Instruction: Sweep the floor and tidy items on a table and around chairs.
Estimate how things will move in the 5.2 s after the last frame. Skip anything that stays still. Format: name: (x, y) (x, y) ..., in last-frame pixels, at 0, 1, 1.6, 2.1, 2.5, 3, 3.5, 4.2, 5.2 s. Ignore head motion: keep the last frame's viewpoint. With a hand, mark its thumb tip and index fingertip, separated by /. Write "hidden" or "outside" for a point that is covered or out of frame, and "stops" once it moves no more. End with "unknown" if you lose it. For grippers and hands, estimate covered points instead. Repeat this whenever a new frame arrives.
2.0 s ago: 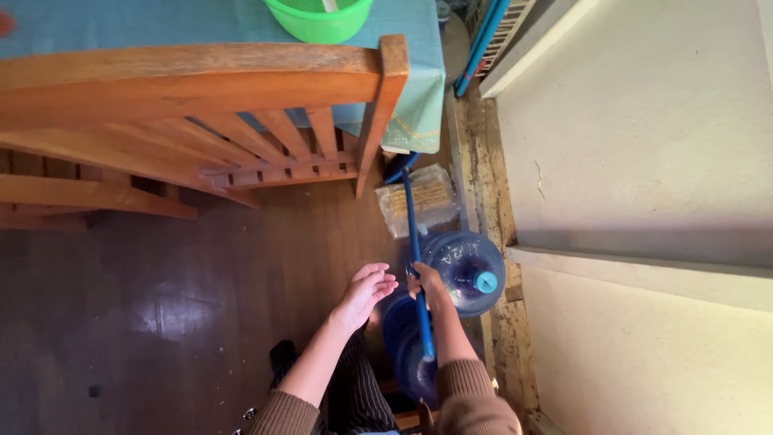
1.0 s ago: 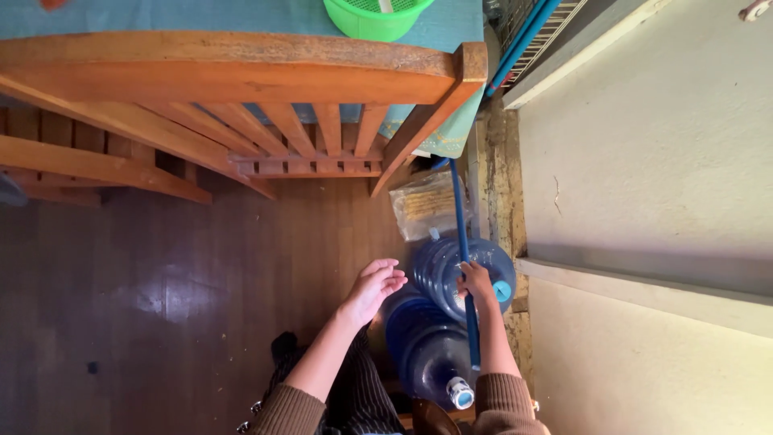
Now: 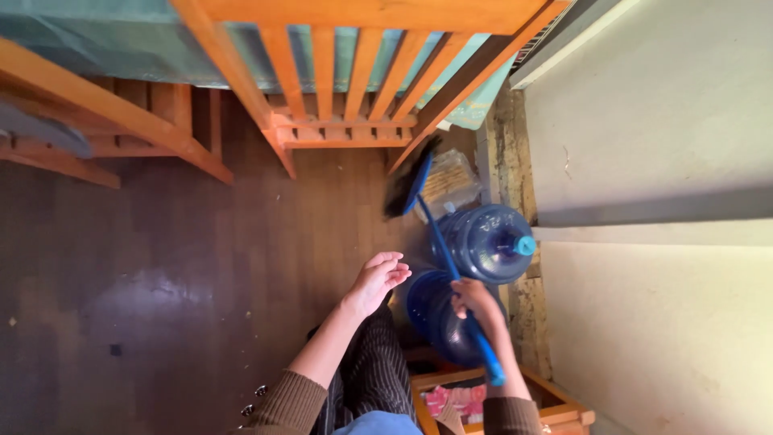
blue broom with black bristles: (442, 245) (414, 297) (353, 314) (387, 305) (305, 337) (369, 270) (344, 266) (347, 176) (343, 222)
left hand: (394, 260)/(401, 256) (336, 344)/(345, 336) (317, 364)/(326, 356) (297, 380)/(304, 368) (279, 375)/(286, 362) (273, 364)/(281, 352) (272, 324)/(281, 314) (298, 269)/(306, 262) (309, 287)/(318, 279)
right hand: (452, 280)/(452, 287) (429, 354)/(433, 356) (377, 351)/(385, 357) (394, 343)/(395, 349) (344, 369)/(346, 370) (377, 308)/(384, 308) (365, 308)/(372, 314) (353, 199)/(355, 196) (367, 262)/(372, 263)

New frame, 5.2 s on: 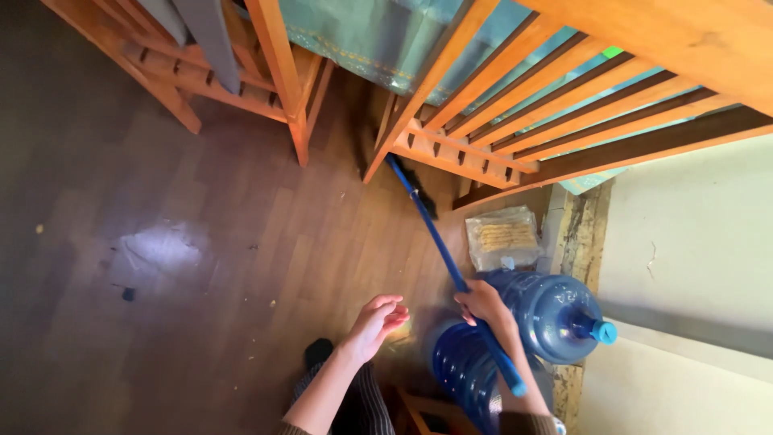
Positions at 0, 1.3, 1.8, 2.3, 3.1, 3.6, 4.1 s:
blue broom with black bristles: (440, 245) (441, 280) (439, 290) (412, 299) (310, 288) (281, 259) (255, 182)
left hand: (393, 303)/(402, 298) (393, 315)/(401, 309) (364, 336)/(373, 329) (339, 347)/(349, 337) (306, 330)/(317, 321) (281, 274)/(278, 244) (282, 171)/(268, 156)
right hand: (454, 296)/(457, 299) (454, 322)/(464, 328) (439, 325)/(440, 332) (429, 353)/(431, 351) (339, 305)/(342, 311) (297, 245)/(296, 249) (277, 146)/(279, 151)

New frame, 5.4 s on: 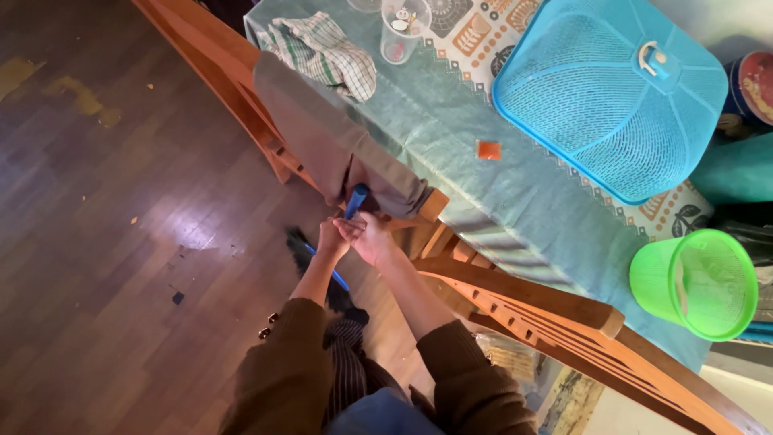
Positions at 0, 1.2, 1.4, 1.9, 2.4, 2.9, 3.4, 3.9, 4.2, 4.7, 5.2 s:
wooden slat-back chair: (543, 324) (561, 342) (567, 343) (569, 343) (563, 339) (549, 340) stops
wooden slat-back chair draped with grey cloth: (308, 139) (308, 139) (308, 139) (308, 139) (308, 139) (308, 139) (320, 155) (329, 157) (332, 154) (332, 153) (340, 151)
left hand: (359, 225)/(351, 225) (502, 259)/(507, 262) (499, 258)/(501, 261) (504, 257)/(505, 260) (494, 252)/(496, 254) (298, 236)/(306, 239) (187, 110)/(213, 109) (143, 15)/(195, 9) (152, 6)/outside (147, 12)/(203, 9) (255, 132)/(280, 136)
right hand: (362, 210)/(353, 217) (603, 391)/(634, 402) (614, 383)/(627, 386) (627, 388)/(639, 391) (610, 380)/(616, 385) (425, 290)/(434, 276) (377, 232)/(390, 230) (386, 237)/(410, 225) (389, 234)/(414, 218) (392, 235)/(414, 217) (379, 233)/(389, 236)

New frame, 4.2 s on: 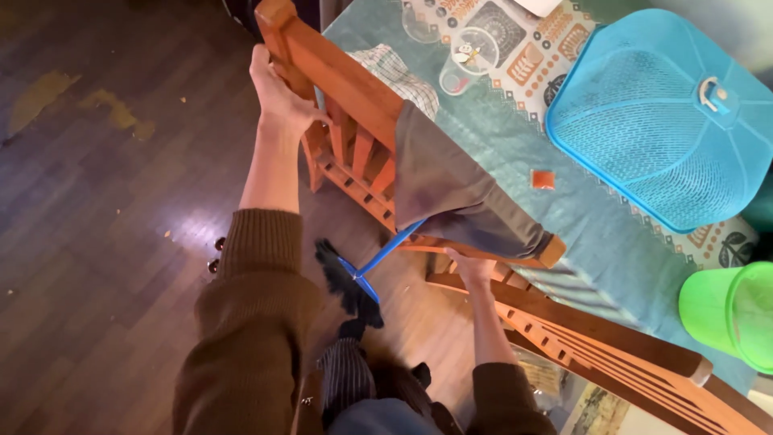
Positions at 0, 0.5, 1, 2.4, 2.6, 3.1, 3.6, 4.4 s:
blue broom with black bristles: (384, 253) (384, 253) (384, 253) (415, 358) (443, 427) outside outside outside
left hand: (268, 43)/(304, 35) (266, 49)/(304, 43) (336, 153)/(347, 153) (415, 345)/(417, 354) (460, 404)/(449, 407) outside outside outside
right hand: (446, 246)/(468, 231) (448, 248)/(468, 230) (431, 244)/(439, 247) (440, 374)/(441, 379) outside outside outside outside

